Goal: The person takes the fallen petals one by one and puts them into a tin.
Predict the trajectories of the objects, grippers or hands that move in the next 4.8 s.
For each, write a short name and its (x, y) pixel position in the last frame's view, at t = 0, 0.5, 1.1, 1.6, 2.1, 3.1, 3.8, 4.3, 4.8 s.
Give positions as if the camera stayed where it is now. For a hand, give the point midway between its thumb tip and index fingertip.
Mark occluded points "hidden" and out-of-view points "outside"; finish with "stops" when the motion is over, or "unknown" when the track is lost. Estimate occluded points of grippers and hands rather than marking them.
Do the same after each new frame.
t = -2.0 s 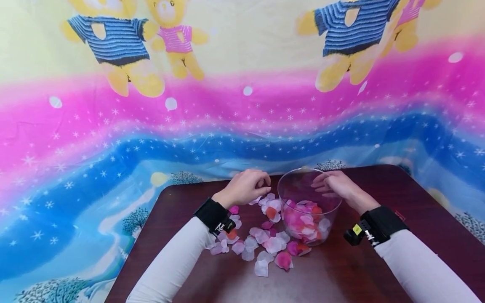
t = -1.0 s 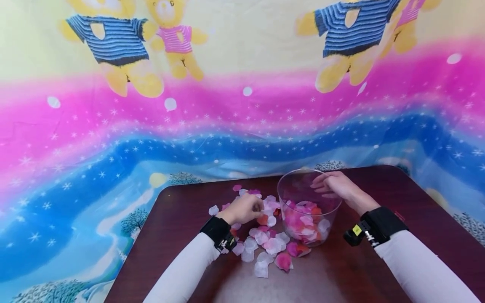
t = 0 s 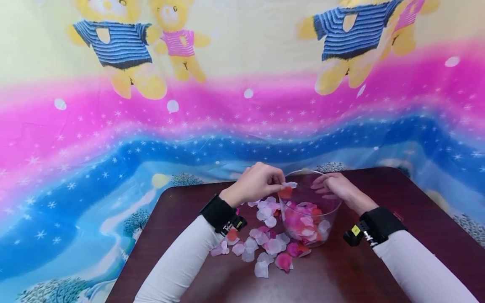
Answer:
pale pink petal: hidden hidden hidden hidden hidden (256, 203) (248, 204) (248, 197) (283, 187)
left hand: (285, 189) (280, 190) (255, 205) (263, 202) (275, 207) (258, 208) (251, 206) (245, 200) (278, 193)

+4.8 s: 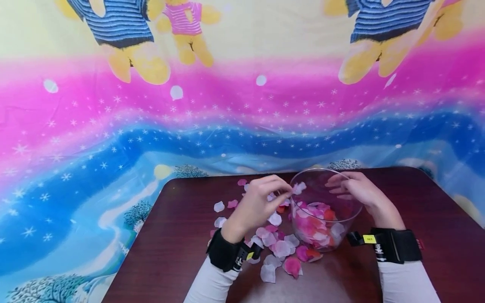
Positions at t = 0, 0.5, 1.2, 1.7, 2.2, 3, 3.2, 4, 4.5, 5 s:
white petal: (269, 210) (269, 210) (269, 210) (267, 217) (260, 208) (290, 187) (302, 197) hidden hidden hidden
left hand: (292, 195) (299, 201) (265, 205) (265, 219) (260, 209) (287, 190) (299, 198) (267, 188) (269, 204) (276, 226)

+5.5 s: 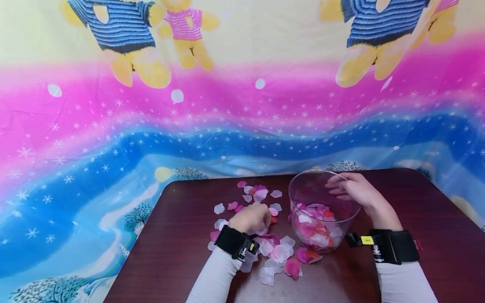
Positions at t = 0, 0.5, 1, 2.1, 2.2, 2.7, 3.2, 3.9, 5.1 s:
white petal: (263, 231) (258, 208) (278, 197) hidden hidden hidden hidden hidden hidden
magenta petal: (239, 209) (239, 209) (239, 209) (239, 209) (239, 209) (239, 209) (239, 209) (246, 210) (300, 198)
left hand: (265, 228) (260, 206) (278, 198) (276, 193) (266, 188) (242, 191) (239, 207) (241, 208) (296, 194)

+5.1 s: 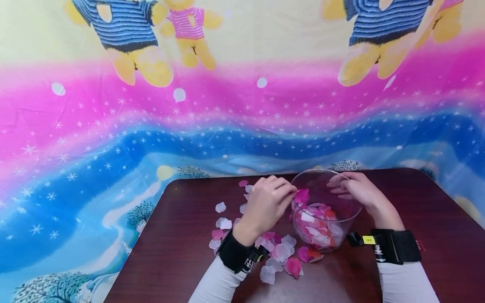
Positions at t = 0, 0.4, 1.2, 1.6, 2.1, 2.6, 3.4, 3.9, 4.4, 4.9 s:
magenta petal: (302, 197) (305, 206) hidden hidden hidden hidden hidden hidden hidden hidden
pale pink petal: (262, 194) (262, 194) (262, 194) (262, 194) (262, 194) (260, 204) (256, 211) (265, 194) (300, 197) hidden
left hand: (297, 193) (304, 197) (253, 184) (258, 196) (265, 206) (263, 214) (258, 210) (264, 196) (294, 202) (290, 196)

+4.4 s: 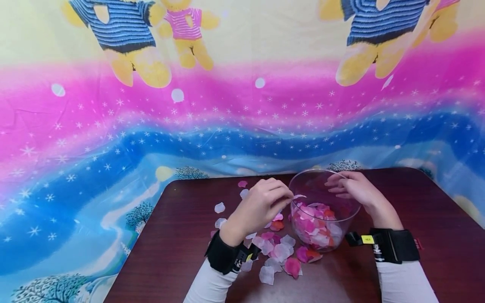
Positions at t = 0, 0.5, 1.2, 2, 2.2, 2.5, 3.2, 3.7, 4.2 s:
magenta petal: hidden hidden (252, 200) (252, 200) (252, 200) (250, 202) (249, 199) (257, 182) (290, 189)
left hand: (293, 202) (289, 196) (250, 191) (250, 205) (249, 204) (251, 206) (248, 202) (255, 186) (286, 194)

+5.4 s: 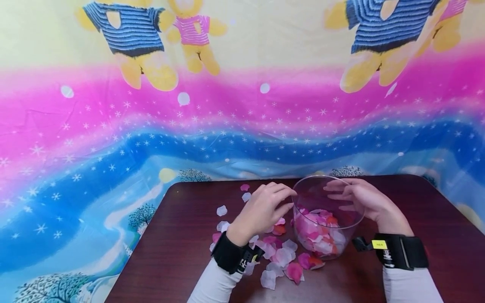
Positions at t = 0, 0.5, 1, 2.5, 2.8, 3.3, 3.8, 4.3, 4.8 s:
pale lilac petal: (262, 204) (262, 204) (262, 204) (256, 192) (263, 182) (300, 197) hidden hidden hidden
left hand: (295, 201) (258, 191) (262, 208) (257, 196) (264, 186) (298, 203) (298, 208) (253, 192) (246, 214)

